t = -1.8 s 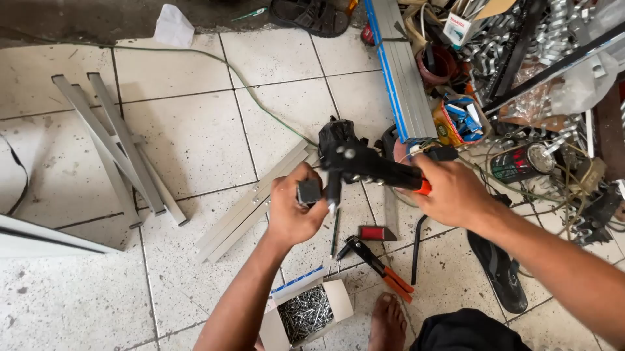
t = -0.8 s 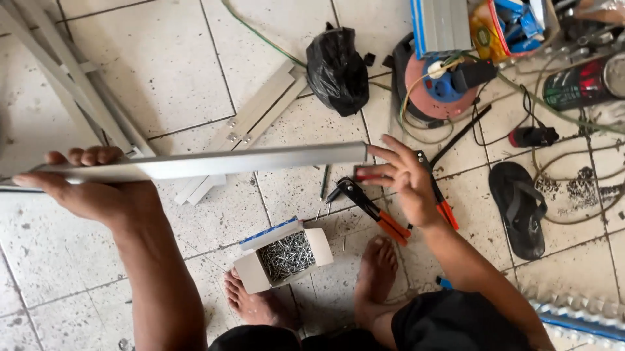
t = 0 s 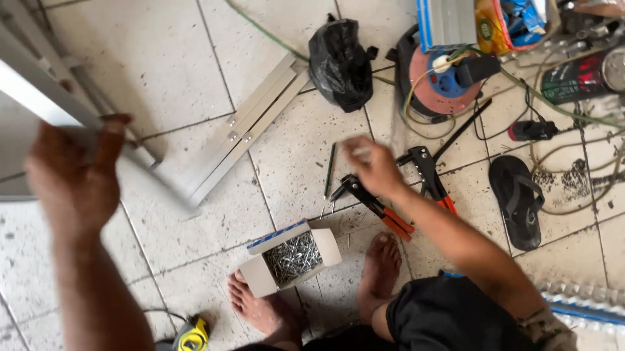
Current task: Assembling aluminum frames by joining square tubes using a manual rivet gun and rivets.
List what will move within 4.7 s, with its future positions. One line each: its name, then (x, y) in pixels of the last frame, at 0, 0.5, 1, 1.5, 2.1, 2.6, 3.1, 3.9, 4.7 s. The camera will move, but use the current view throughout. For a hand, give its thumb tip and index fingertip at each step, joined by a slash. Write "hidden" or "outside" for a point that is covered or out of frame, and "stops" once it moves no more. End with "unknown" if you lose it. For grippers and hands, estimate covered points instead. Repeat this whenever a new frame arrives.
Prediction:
square aluminum tube: (83, 122) (131, 101) (121, 126) stops
square aluminum tube: (232, 119) (232, 119) (232, 119) (221, 106) (161, 186) (265, 194) (314, 171) (311, 165) (302, 192)
black plastic end cap: (372, 53) (371, 47) (385, 61) (436, 106) (413, 139) (419, 146) (264, 254) (279, 207) (296, 208)
left hand: (120, 125)/(80, 87) (136, 110)/(125, 106) (233, 127)/(222, 111) (204, 103)/(208, 101) (209, 168)/(221, 162) (284, 199)/(283, 202) (327, 183)/(315, 183) (326, 169)/(319, 170) (306, 218)/(313, 190)
right hand: (343, 153)/(339, 148) (389, 68)/(371, 37) (389, 70)/(384, 60) (436, 110)/(435, 94) (411, 143)/(407, 124) (422, 155)/(430, 142) (299, 238)/(288, 215) (305, 202)/(323, 192) (379, 202)/(397, 179)

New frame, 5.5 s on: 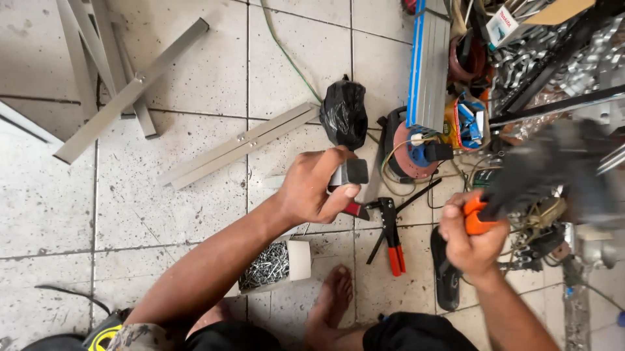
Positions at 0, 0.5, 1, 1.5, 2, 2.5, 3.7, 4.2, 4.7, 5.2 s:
rivet gun with orange grips: (532, 180) (481, 181) (403, 180) (524, 160) (398, 167) (439, 167) (362, 220) (363, 226) stops
square aluminum tube: (327, 175) (300, 188) (298, 189) (304, 190) (301, 184) (311, 181) hidden (348, 178) (325, 225) (318, 195)
black plastic end cap: (357, 172) (350, 187) (354, 191) (358, 195) (356, 187) (353, 181) hidden hidden hidden hidden
left hand: (353, 185)/(351, 164) (343, 200)/(343, 179) (343, 200)/(355, 176) (357, 206)/(351, 185) (337, 183)/(338, 169) (347, 182)/(343, 174) unknown
right hand: (446, 207)/(454, 208) (464, 203)/(470, 190) (452, 190)/(458, 190) (456, 189)/(465, 173) (446, 182)/(455, 183) (454, 185)/(466, 180) (355, 240)/(374, 240) (388, 215)/(395, 191) (317, 202)/(314, 204) (395, 127)/(388, 111)

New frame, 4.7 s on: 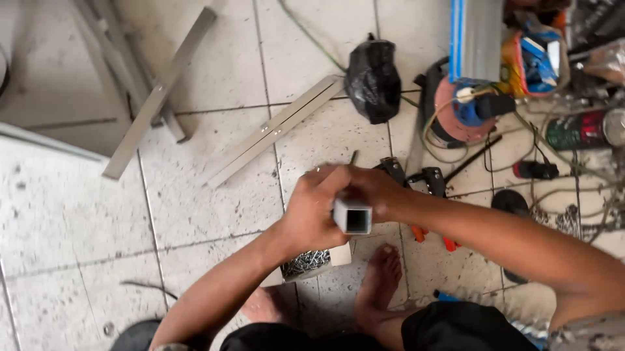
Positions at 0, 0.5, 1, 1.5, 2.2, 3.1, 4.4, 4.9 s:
rivet gun with orange grips: (402, 190) (402, 190) (402, 190) (402, 190) (402, 190) (402, 190) outside (471, 183)
square aluminum tube: (350, 214) (330, 189) (336, 183) (357, 176) (352, 183) (347, 196) (344, 192) (333, 192)
black plastic end cap: hidden (426, 64) (441, 45) (400, 184) (389, 190) (393, 203) (397, 190) (385, 191)
left hand: (375, 221)/(371, 186) (366, 174)/(345, 182) (369, 166)/(351, 172) (400, 184)/(375, 175) (387, 201)/(367, 183) (393, 215)/(380, 196) (390, 207)/(399, 179) (381, 210)/(386, 174)
right hand: (340, 188)/(340, 189) (433, 81)/(423, 63) (433, 48)/(435, 31) (386, 203)/(403, 175) (378, 205)/(388, 191) (383, 223)/(396, 210) (525, 191)/(525, 208) (501, 196)/(527, 187)

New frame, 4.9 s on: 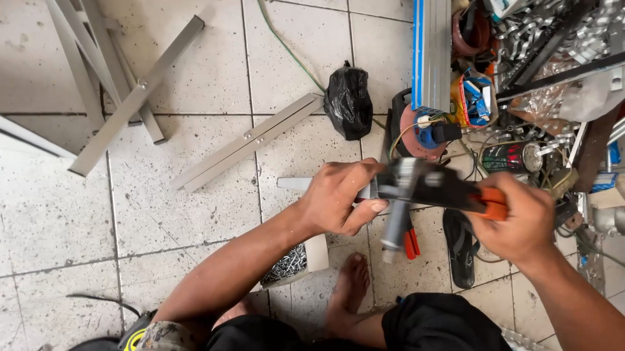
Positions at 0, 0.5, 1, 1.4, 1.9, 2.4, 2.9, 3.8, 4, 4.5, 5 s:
rivet gun with orange grips: (439, 188) (431, 198) (423, 196) (511, 171) (405, 184) (400, 184) (461, 176) (400, 186) (386, 202) (378, 201) (375, 203)
square aluminum tube: (137, 96) (137, 96) (137, 96) (137, 96) (137, 96) (137, 96) (137, 96) (137, 96) (137, 96) (137, 96) (159, 59)
square aluminum tube: (337, 186) (322, 183) (323, 184) (326, 185) (326, 189) (327, 186) (342, 188) (269, 116) (237, 101) (169, 48) (129, 56)
black plastic end cap: hidden hidden hidden hidden hidden hidden hidden (281, 191) (280, 206) hidden hidden
black plastic end cap: (383, 185) (371, 187) (360, 189) (383, 187) (379, 189) (375, 190) (372, 192) (258, 40) outside hidden hidden
left hand: (381, 200)/(382, 172) (374, 199)/(377, 176) (367, 192)/(378, 178) (382, 203)/(378, 168) (372, 190)/(364, 193) (373, 194)/(373, 166) (370, 192)/(360, 180) (289, 127)/(287, 129) (259, 96)/(256, 104) (161, 98)/(157, 53) (139, 113)/(101, 74)
right hand: (462, 199)/(481, 192) (479, 190)/(486, 193) (469, 190)/(476, 192) (485, 183)/(502, 187) (472, 180)/(475, 181) (460, 183)/(463, 185) (488, 183)/(498, 177) (394, 211)/(398, 225) (380, 224)/(385, 238) (371, 224)/(383, 234) (369, 224)/(382, 233)

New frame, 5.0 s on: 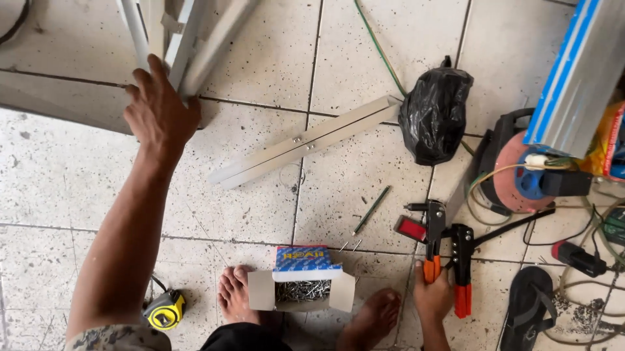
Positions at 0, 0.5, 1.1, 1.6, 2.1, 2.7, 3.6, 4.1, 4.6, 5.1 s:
rivet gun with orange grips: (434, 241) (433, 245) (430, 244) (431, 275) stops
square aluminum tube: (217, 44) (189, 2) outside stops
square aluminum tube: (183, 41) (172, 27) outside outside stops
square aluminum tube: (298, 139) (298, 139) (298, 139) (339, 125) (363, 99) (336, 255) (392, 313) (410, 293) (406, 268) (410, 314)
black plastic end cap: hidden hidden hidden hidden (461, 153) (486, 157) outside outside outside (469, 349)
left hand: (189, 104)/(152, 60) (182, 47)/(140, 8) (333, 85)/(326, 61) (355, 149)/(347, 124) (394, 135)/(369, 121) (411, 310)/(392, 304) outside/(434, 349) outside/(429, 344) (460, 313)/(456, 305) outside/(483, 335)
right hand: (418, 265)/(430, 278) (417, 264)/(430, 278) (415, 268)/(438, 272) (475, 149)/(480, 138) (451, 156)/(464, 143) (478, 156)/(488, 153) outside outside outside outside

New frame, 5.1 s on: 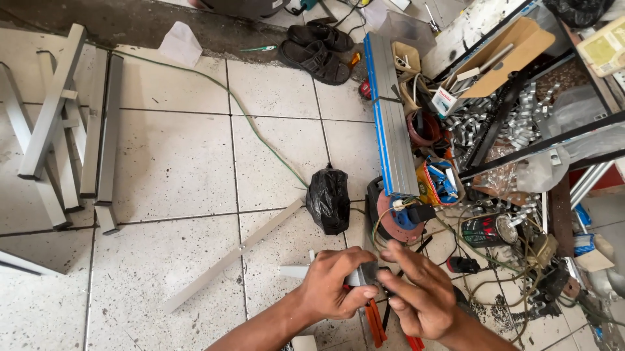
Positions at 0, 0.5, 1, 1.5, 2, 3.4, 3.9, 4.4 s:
rivet gun with orange grips: (373, 317) (374, 307) (370, 287) (440, 250) (461, 270) (394, 269) (366, 286) (388, 290)
square aluminum tube: (337, 274) (348, 275) (345, 282) (355, 277) (342, 271) (331, 273) (292, 251) (282, 258)
black plastic end cap: (369, 273) (368, 273) (363, 275) (371, 274) (370, 270) hidden (289, 240) (377, 270)
left hand: (373, 288)/(371, 262) (370, 285)/(368, 270) (367, 286)/(369, 268) (371, 290)/(371, 268) (369, 280)/(368, 263) (375, 286)/(367, 280) (318, 252)/(304, 246) (229, 236)/(251, 243)
right hand: (393, 296)/(387, 270) (378, 324)/(394, 309) (375, 309)/(385, 304) (442, 289)/(458, 288) (469, 283)/(483, 291) (457, 278)/(457, 273) (369, 316)/(384, 320) (356, 311)/(362, 277)

